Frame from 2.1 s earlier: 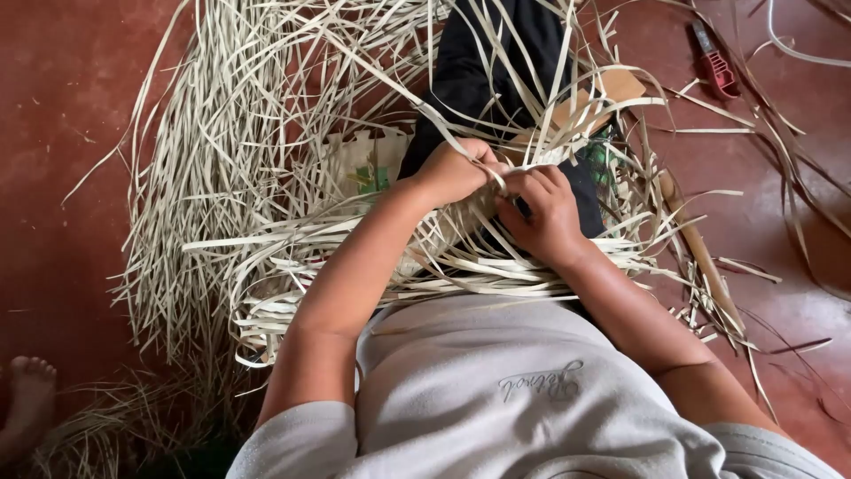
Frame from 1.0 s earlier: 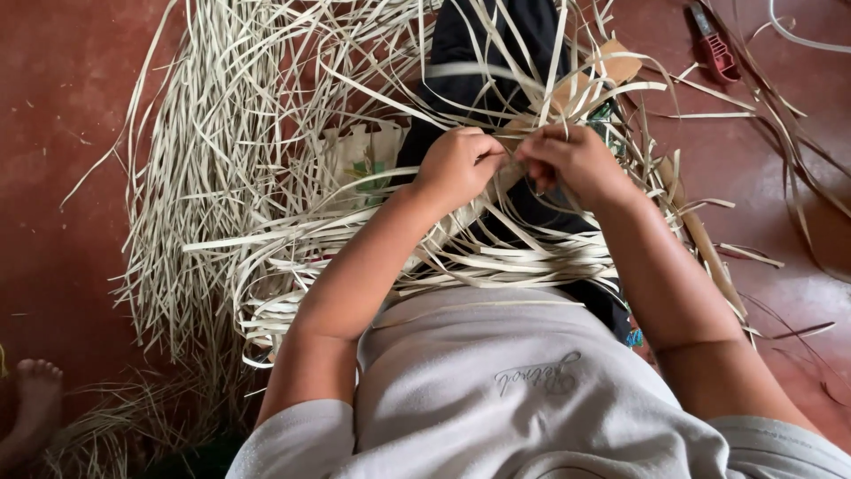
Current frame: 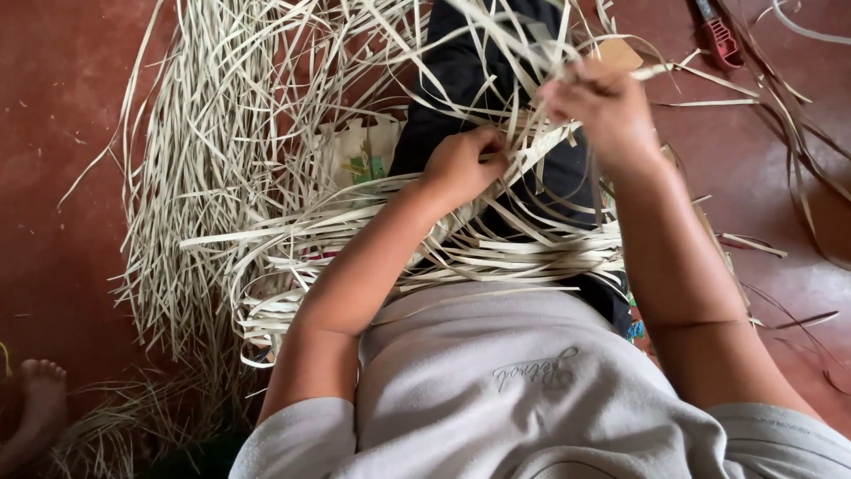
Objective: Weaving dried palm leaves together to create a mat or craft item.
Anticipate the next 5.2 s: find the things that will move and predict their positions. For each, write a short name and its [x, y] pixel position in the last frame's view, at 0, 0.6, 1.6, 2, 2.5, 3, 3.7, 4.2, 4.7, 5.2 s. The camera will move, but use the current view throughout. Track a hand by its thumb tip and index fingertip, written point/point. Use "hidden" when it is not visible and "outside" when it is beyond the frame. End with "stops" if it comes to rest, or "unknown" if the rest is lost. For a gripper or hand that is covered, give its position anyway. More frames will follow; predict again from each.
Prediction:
partly woven palm-leaf piece: [465, 213] [463, 206] [467, 208] [468, 208] [470, 210] [472, 204] [475, 203] [473, 206] [475, 208] [484, 197]
left hand: [507, 160]/[504, 156] [506, 152]/[507, 158] [518, 149]/[502, 160] [518, 155]/[504, 166] [522, 157]/[522, 153] [524, 153]/[504, 159] [526, 148]/[508, 160] [536, 154]/[519, 163] [529, 155]/[517, 156] [538, 151]/[529, 150]
right hand: [549, 90]/[553, 91] [507, 190]/[508, 191] [517, 186]/[527, 185] [521, 186]/[534, 186] [579, 82]/[567, 87] [536, 142]/[542, 142] [607, 125]/[604, 130] [530, 172]/[531, 180] [547, 133]/[543, 141] [576, 113]/[574, 106]

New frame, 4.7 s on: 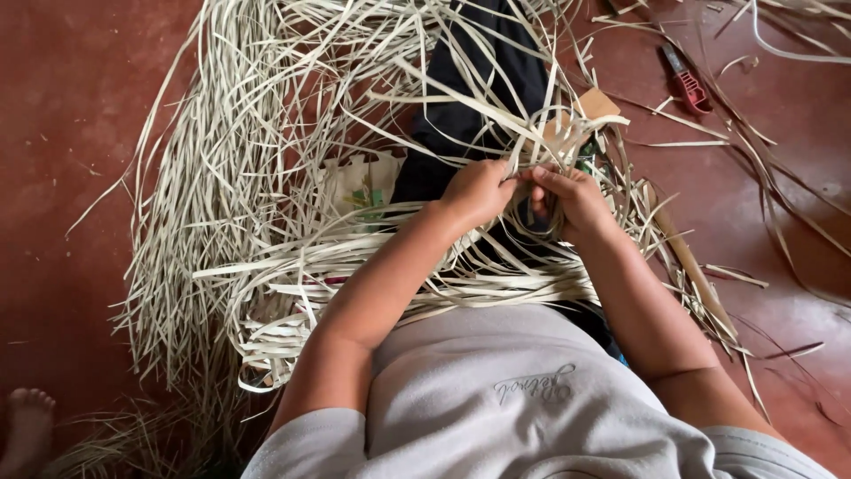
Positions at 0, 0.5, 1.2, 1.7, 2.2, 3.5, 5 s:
partly woven palm-leaf piece: [469, 237] [478, 227] [476, 226] [476, 228] [466, 237] [486, 230] [476, 238]
right hand: [534, 169]/[531, 177] [558, 152]/[557, 146] [520, 198]/[528, 189] [522, 176]/[527, 172] [633, 124]/[633, 111] [662, 239]/[642, 225] [534, 183]/[530, 171]

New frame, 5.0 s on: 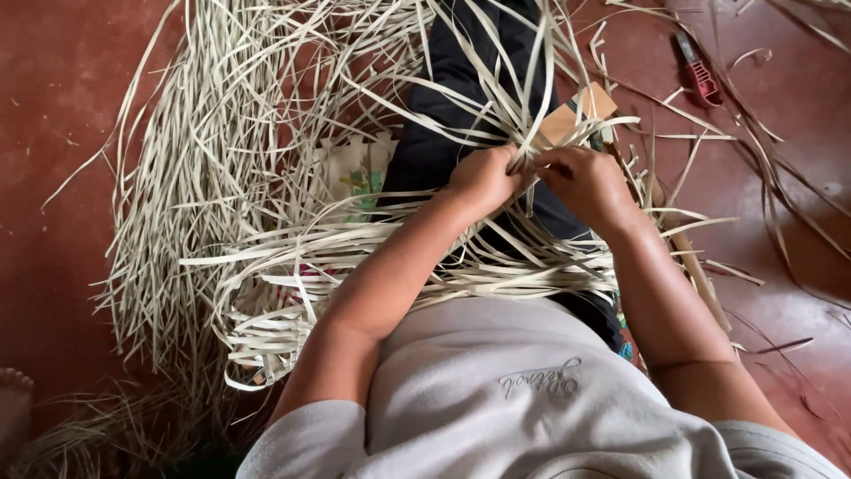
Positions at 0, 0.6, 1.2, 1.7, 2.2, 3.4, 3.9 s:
left hand: [530, 178]/[515, 177] [529, 177]/[524, 168] [528, 177]/[516, 154] [523, 175]/[513, 151] [528, 179]/[507, 138] [541, 162]/[524, 175] [534, 168]/[540, 150]
right hand: [538, 175]/[535, 162] [527, 178]/[536, 165] [535, 173]/[534, 160] [532, 178]/[537, 165] [526, 186]/[534, 175] [506, 191]/[509, 186] [514, 180]/[518, 176]

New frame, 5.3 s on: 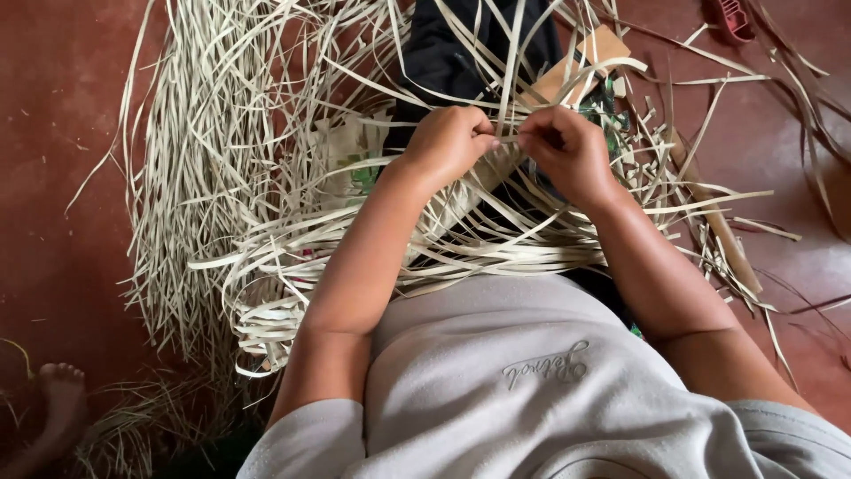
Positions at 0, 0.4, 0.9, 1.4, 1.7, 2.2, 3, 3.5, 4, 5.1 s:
left hand: [495, 151]/[492, 146] [491, 145]/[492, 146] [495, 143]/[493, 145] [501, 139]/[504, 142] [505, 144]/[508, 143] [507, 143]/[514, 141] [515, 140]/[507, 153] [523, 143]/[512, 151] [515, 148]/[517, 146] [528, 145]/[517, 149]
right hand: [518, 138]/[520, 127] [508, 122]/[516, 116] [495, 169]/[500, 165] [504, 173]/[512, 163] [527, 128]/[524, 136] [537, 110]/[540, 115] [512, 167]/[518, 162] [519, 171]/[526, 169] [570, 59]/[566, 72] [524, 183]/[528, 173]

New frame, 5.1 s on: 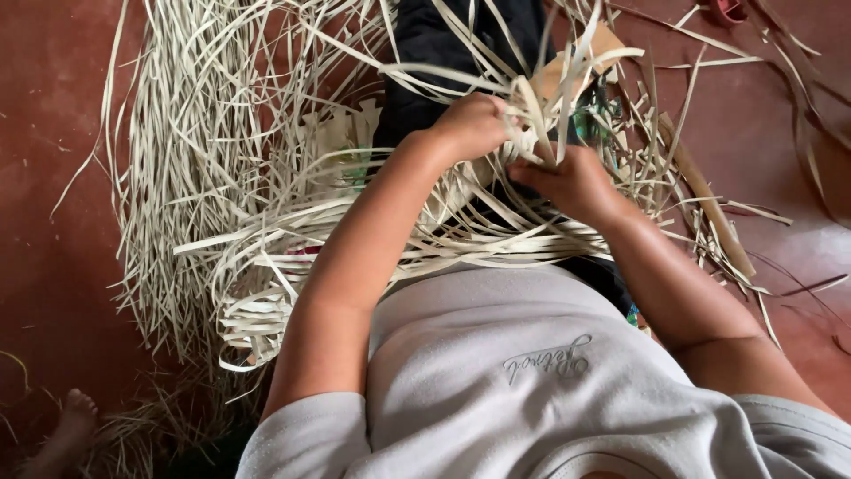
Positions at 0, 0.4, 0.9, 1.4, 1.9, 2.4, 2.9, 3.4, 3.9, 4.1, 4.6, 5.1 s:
partly woven palm-leaf piece: [457, 185] [463, 186] [463, 191] [461, 186] [462, 186] [466, 186] [470, 184] [469, 187] [471, 197] [471, 195] [456, 184] [446, 189]
left hand: [517, 137]/[506, 141] [508, 127]/[493, 135] [520, 131]/[519, 126] [520, 128]/[525, 130] [525, 122]/[520, 134] [521, 119]/[515, 125] [518, 116]/[515, 119] [529, 134]/[516, 134] [526, 128]/[523, 116] [522, 125]/[518, 108] [542, 75]/[523, 125] [458, 139]/[455, 136]
right hand: [515, 176]/[518, 166] [572, 118]/[585, 126] [543, 110]/[539, 121] [535, 114]/[536, 122] [527, 146]/[527, 137] [616, 46]/outside [592, 168]/[594, 172] [612, 129]/[610, 121] [533, 122]/[531, 120] [531, 119]/[536, 116] [510, 124]/[482, 126] [485, 48]/[487, 61]

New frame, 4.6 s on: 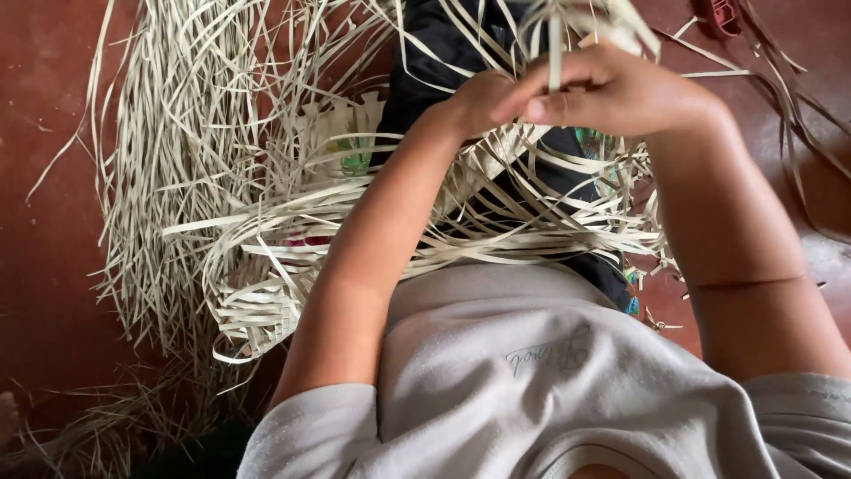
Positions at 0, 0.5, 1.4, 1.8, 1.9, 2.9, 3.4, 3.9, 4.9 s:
left hand: [559, 69]/[534, 120] [469, 131]/[466, 128] [512, 112]/[491, 122] [491, 115]/[486, 131] [489, 118]/[486, 126] [497, 112]/[485, 134] [505, 121]/[506, 125] [504, 119]/[492, 126] [518, 118]/[504, 127]
right hand: [531, 115]/[499, 117] [507, 38]/[507, 51] [514, 164]/[510, 140] [529, 123]/[519, 118] [510, 107]/[506, 101] [588, 299]/[559, 277] [531, 139]/[522, 144] [590, 24]/[581, 35] [582, 114]/[582, 103]

